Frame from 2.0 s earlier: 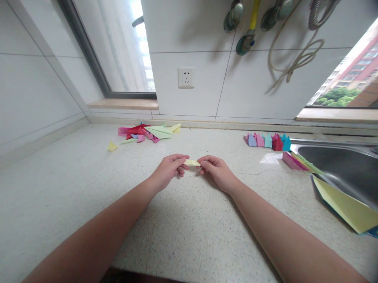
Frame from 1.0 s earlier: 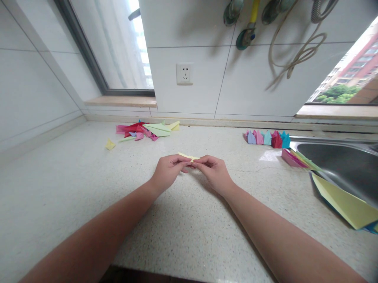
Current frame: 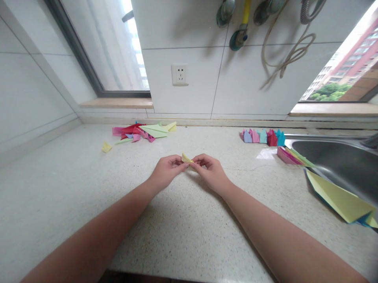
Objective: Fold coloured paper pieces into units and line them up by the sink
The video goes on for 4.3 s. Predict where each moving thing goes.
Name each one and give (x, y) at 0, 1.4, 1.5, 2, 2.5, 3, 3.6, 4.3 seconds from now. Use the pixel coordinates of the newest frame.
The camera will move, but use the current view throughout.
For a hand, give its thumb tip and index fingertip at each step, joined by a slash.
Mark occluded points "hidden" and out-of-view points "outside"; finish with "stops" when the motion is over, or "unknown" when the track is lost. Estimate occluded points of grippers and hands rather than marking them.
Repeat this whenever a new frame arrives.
yellow paper boat: (187, 160) (191, 161) (191, 161) (191, 159) (191, 159) (191, 159) (189, 165) (190, 171)

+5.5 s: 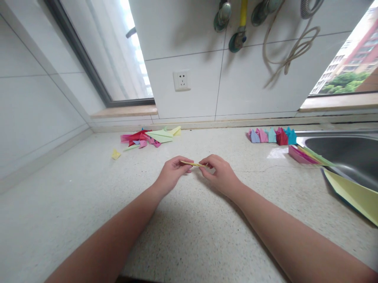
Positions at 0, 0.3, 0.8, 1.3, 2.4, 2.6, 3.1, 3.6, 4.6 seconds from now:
yellow paper boat: (194, 164) (194, 164) (191, 165) (192, 169) (190, 170) (190, 171) (190, 173) (188, 169) (190, 174)
left hand: (192, 166)/(192, 163) (193, 168)/(193, 162) (194, 170)/(193, 161) (191, 173)/(195, 165) (193, 171)/(196, 170) (193, 171)/(196, 171) (194, 172)/(197, 173) (193, 171)/(196, 170) (190, 177)/(193, 182)
right hand: (201, 169)/(200, 167) (203, 167)/(200, 167) (204, 167)/(200, 166) (200, 170)/(198, 167) (198, 171)/(195, 171) (196, 172)/(194, 172) (197, 173)/(194, 174) (202, 173)/(193, 170) (196, 175)/(195, 177)

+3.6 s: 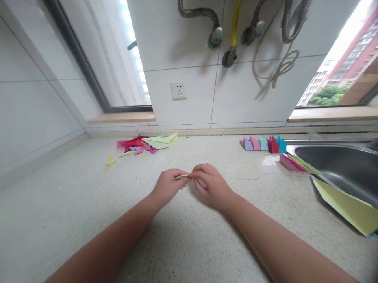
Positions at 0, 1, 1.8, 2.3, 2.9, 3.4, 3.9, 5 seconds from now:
yellow paper boat: (184, 176) (185, 181) (188, 170) (190, 171) (189, 168) (188, 171) (192, 168) (286, 164)
left hand: (188, 179)/(191, 178) (185, 184)/(188, 190) (188, 175)/(185, 163) (183, 168)/(184, 168) (182, 167)/(182, 166) (180, 165)/(181, 170) (181, 169)/(182, 165) (189, 180)/(190, 180)
right hand: (197, 181)/(188, 178) (191, 182)/(190, 184) (199, 171)/(198, 170) (200, 173)/(199, 170) (201, 169)/(200, 169) (200, 174)/(199, 175) (208, 171)/(204, 173) (297, 173)/(295, 173)

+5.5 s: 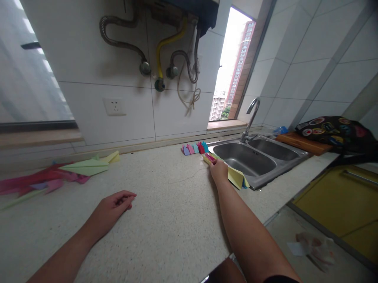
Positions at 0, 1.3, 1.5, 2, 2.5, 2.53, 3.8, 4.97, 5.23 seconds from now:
left hand: (134, 197)/(136, 197) (134, 198)/(137, 199) (135, 198)/(137, 199) (135, 198)/(136, 199) (135, 198)/(137, 199) (135, 198)/(137, 199) (135, 196)/(137, 198) (131, 199)/(136, 197) (120, 195)/(124, 191)
right hand: (212, 164)/(212, 164) (212, 163)/(212, 164) (212, 163)/(212, 164) (212, 163)/(212, 164) (212, 163)/(213, 164) (212, 163)/(213, 164) (175, 184)/(174, 184) (146, 192)/(142, 189) (147, 192)/(142, 190)

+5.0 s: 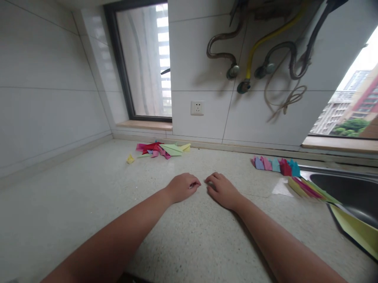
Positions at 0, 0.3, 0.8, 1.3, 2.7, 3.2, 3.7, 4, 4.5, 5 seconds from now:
light green paper airplane: (172, 149) (172, 149) (172, 149) (177, 150) (211, 181) (213, 176) (211, 175) (207, 179) (205, 174) (205, 176)
left hand: (198, 186)/(201, 187) (191, 178)/(193, 177) (169, 147)/(171, 141) (171, 149)/(171, 149) (204, 194)/(203, 189) (205, 198)/(201, 184) (204, 192)/(201, 193) (200, 189)/(200, 192) (197, 185)/(197, 188) (198, 186)/(198, 189)
right hand: (210, 187)/(206, 182) (210, 187)/(206, 184) (210, 186)/(207, 183) (210, 186)/(207, 183) (214, 192)/(208, 188) (214, 180)/(213, 183) (220, 175)/(217, 182) (226, 171)/(216, 177) (219, 176)/(218, 175) (211, 187)/(207, 182)

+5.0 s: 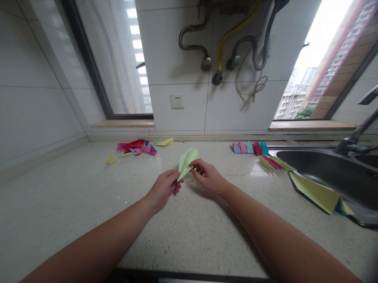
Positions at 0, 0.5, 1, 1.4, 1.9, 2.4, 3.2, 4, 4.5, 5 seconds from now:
left hand: (181, 173)/(182, 176) (182, 173)/(183, 179) (183, 175)/(185, 177) (183, 175)/(185, 178) (183, 175)/(185, 178) (183, 175)/(186, 178) (181, 172)/(187, 179) (182, 172)/(188, 179) (188, 180)/(187, 181) (186, 179)/(183, 171)
right hand: (193, 171)/(189, 168) (192, 171)/(191, 167) (196, 164)/(195, 163) (196, 163)/(195, 163) (196, 163)/(195, 162) (196, 163)/(195, 162) (194, 169)/(192, 165) (195, 168)/(193, 165) (188, 173)/(189, 171) (188, 171)/(187, 172)

